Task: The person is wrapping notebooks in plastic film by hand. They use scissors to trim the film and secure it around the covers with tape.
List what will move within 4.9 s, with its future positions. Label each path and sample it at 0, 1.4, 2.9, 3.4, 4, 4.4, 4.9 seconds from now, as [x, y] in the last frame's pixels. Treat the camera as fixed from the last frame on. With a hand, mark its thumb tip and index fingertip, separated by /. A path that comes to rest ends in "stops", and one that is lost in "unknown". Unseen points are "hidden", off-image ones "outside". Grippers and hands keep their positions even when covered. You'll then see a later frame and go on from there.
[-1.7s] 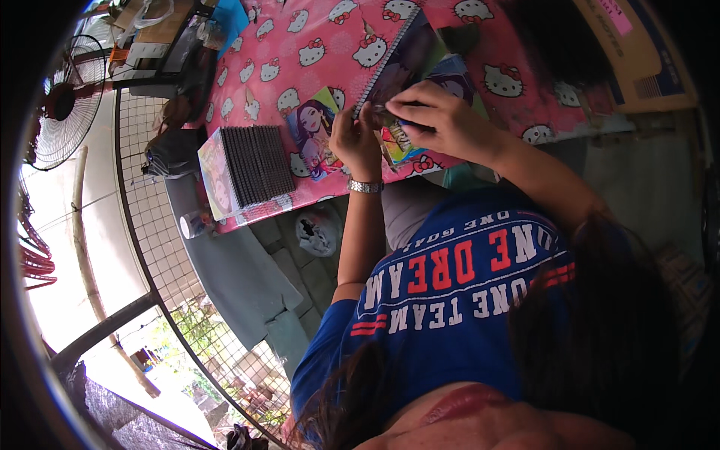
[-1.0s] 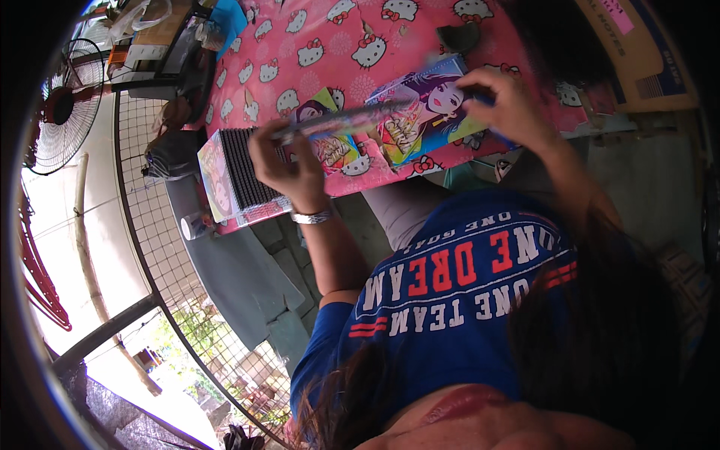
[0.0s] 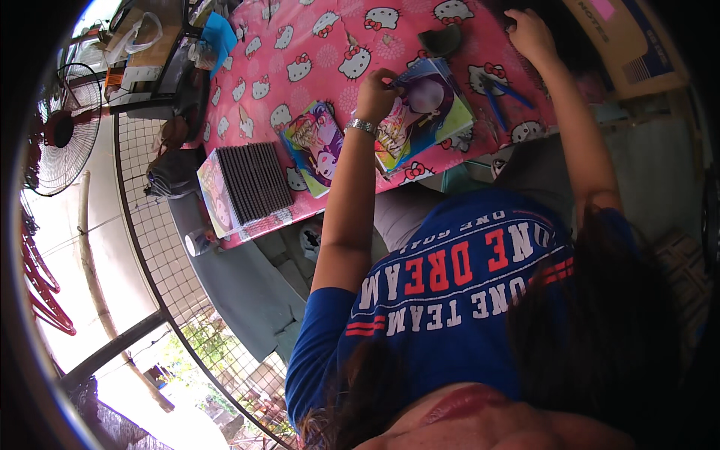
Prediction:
spiral notebook with cartoon girl cover: [421, 112] [359, 115] [350, 136] [351, 132] [378, 119] [370, 123] [373, 124]
dark green rubber pad: [440, 40] [440, 40] [440, 40] [430, 40] [441, 107] [437, 110] [413, 102]
black spiral binding coil: hidden [484, 99] [473, 122] [465, 125] [477, 130] [468, 130] [465, 128]
left hand: [401, 91]/[394, 76] [418, 105]/[410, 100] [417, 119]/[411, 105] [410, 121]/[399, 109] [433, 134]/[415, 119] [433, 135]/[412, 118] [406, 130]/[384, 114]
right hand: [512, 22]/[508, 8] [440, 90]/[423, 79] [437, 113]/[425, 94] [422, 48]/[435, 23] [465, 122]/[429, 110] [462, 121]/[427, 115] [431, 113]/[407, 105]

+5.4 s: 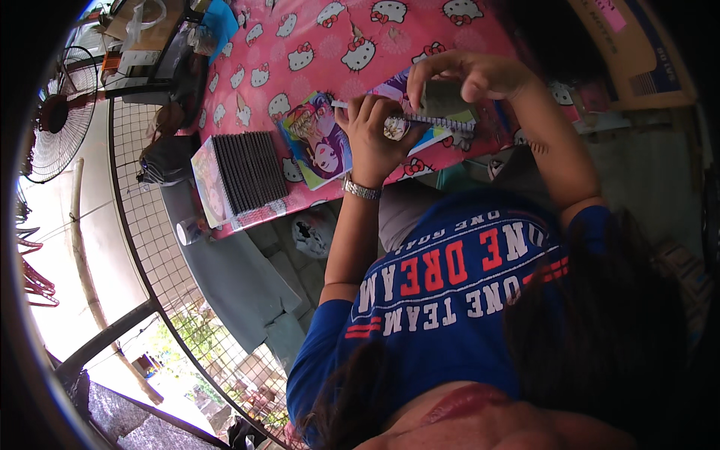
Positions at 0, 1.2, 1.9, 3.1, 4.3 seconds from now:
spiral notebook with cartoon girl cover: [403, 117] [410, 113] [388, 74] [411, 78] [312, 143]
blue-handled pliers: [501, 112] hidden [500, 96] [410, 138] [507, 107]
dark green rubber pad: [444, 97] [390, 91] [456, 41] stops
black spiral binding coil: [472, 127] [420, 109] [379, 61] [406, 73] hidden
left hand: [421, 127]/[398, 110] [385, 116]/[364, 102] [350, 110]/[342, 100] [380, 129]/[374, 113] [401, 81]/[393, 71]
right hand: [445, 110]/[415, 102] [407, 96]/[379, 96] [493, 115]/[500, 87] [421, 151]/[400, 113] [517, 29]/[517, 24]

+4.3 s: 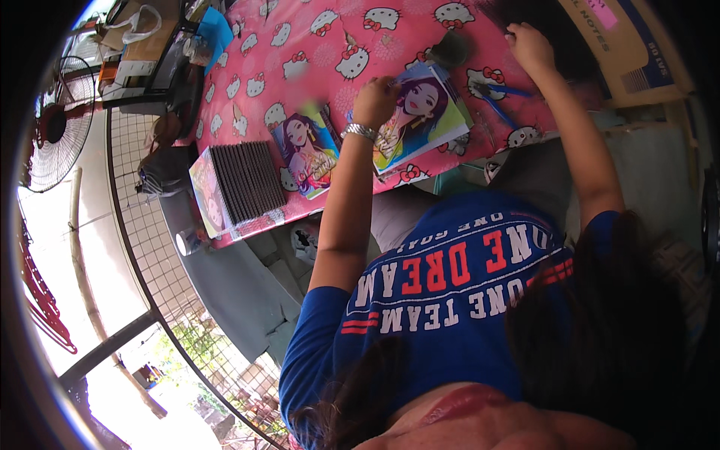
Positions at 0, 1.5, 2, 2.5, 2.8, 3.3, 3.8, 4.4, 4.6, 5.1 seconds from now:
spiral notebook with cartoon girl cover: [416, 115] [372, 101] [368, 107] [368, 111] [374, 112] [385, 119] [385, 112] [387, 117] [386, 119] [403, 118]
dark green rubber pad: [450, 48] [450, 48] [450, 48] [450, 48] [448, 52] [441, 98] [441, 102] [434, 96] [423, 98] [422, 102]
black spiral binding coil: hidden hidden hidden hidden hidden [477, 127] [482, 130] [467, 127] [455, 127] [459, 126]
left hand: [397, 87]/[390, 77] [420, 101]/[414, 92] [419, 102]/[414, 94] [422, 111]/[420, 98] [413, 114]/[395, 103] [429, 127]/[403, 111] [421, 125]/[403, 105] [411, 125]/[387, 106] [399, 126]/[380, 108] [415, 127]/[392, 109]
right hand: [512, 33]/[512, 28] [444, 90]/[430, 80] [445, 100]/[432, 92] [434, 80]/[431, 69] [445, 66]/[441, 47] [454, 113]/[432, 102] [452, 113]/[420, 105] [435, 103]/[409, 103] [422, 106]/[399, 101] [435, 113]/[413, 101]

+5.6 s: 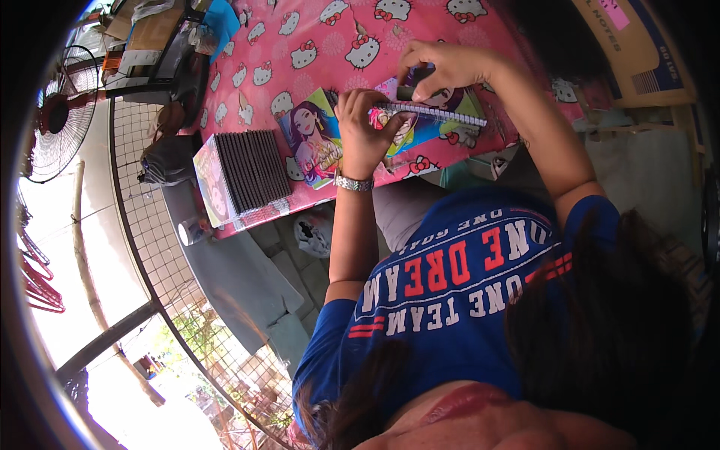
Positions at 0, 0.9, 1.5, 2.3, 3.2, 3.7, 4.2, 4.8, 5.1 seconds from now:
spiral notebook with cartoon girl cover: [416, 112] [422, 99] [405, 70] [395, 75] [319, 138] stops
spiral notebook with cartoon girl cover: [428, 124] [428, 124] [428, 124] [428, 124] [432, 104] [388, 88] [399, 90] [387, 91] [394, 95]
blue-handled pliers: hidden hidden [463, 109] [422, 131] [516, 102] stops
dark green rubber pad: [414, 81] [428, 52] [474, 39] [474, 39] [474, 39] [474, 39] [474, 39] [474, 39] [463, 42]
black spiral binding coil: [439, 114] [428, 90] [391, 61] [388, 71] hidden hidden hidden hidden hidden
left hand: [407, 117]/[385, 100] [384, 101]/[369, 93] [362, 98]/[355, 91] [342, 113]/[339, 100] [411, 78]/[407, 68] [401, 90]/[399, 81] [416, 95]/[405, 88] [436, 98]/[433, 82] [433, 99]/[424, 83]
right hand: [417, 98]/[400, 84] [427, 73]/[416, 50] [460, 123]/[456, 89] [425, 145]/[410, 114] [517, 27]/[517, 18] [479, 70]/[464, 56] [471, 85]/[456, 74] [457, 79]/[448, 63] [460, 50]/[463, 31]

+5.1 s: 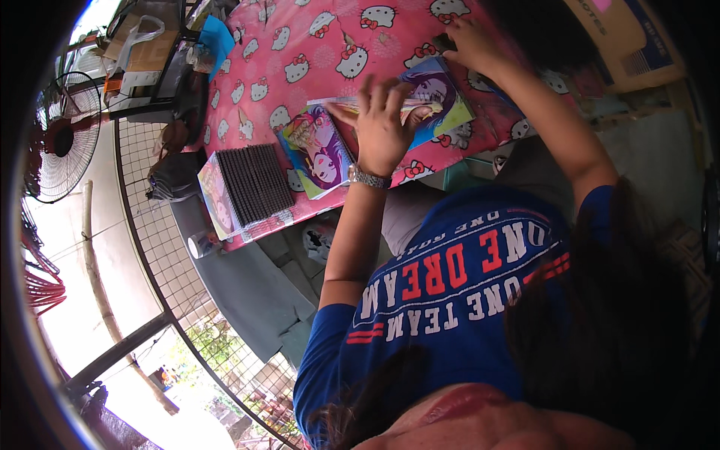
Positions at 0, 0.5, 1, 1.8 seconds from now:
dark green rubber pad: [446, 43] [440, 87] [434, 91] [409, 89]
black spiral binding coil: hidden [453, 111] [437, 112] [430, 107]
left hand: [418, 104]/[408, 90] [425, 118]/[406, 100] [425, 118]/[404, 101] [405, 113]/[382, 99]
right hand: [443, 51]/[445, 32] [459, 101]/[422, 93] [451, 100]/[417, 91] [429, 92]/[398, 92]

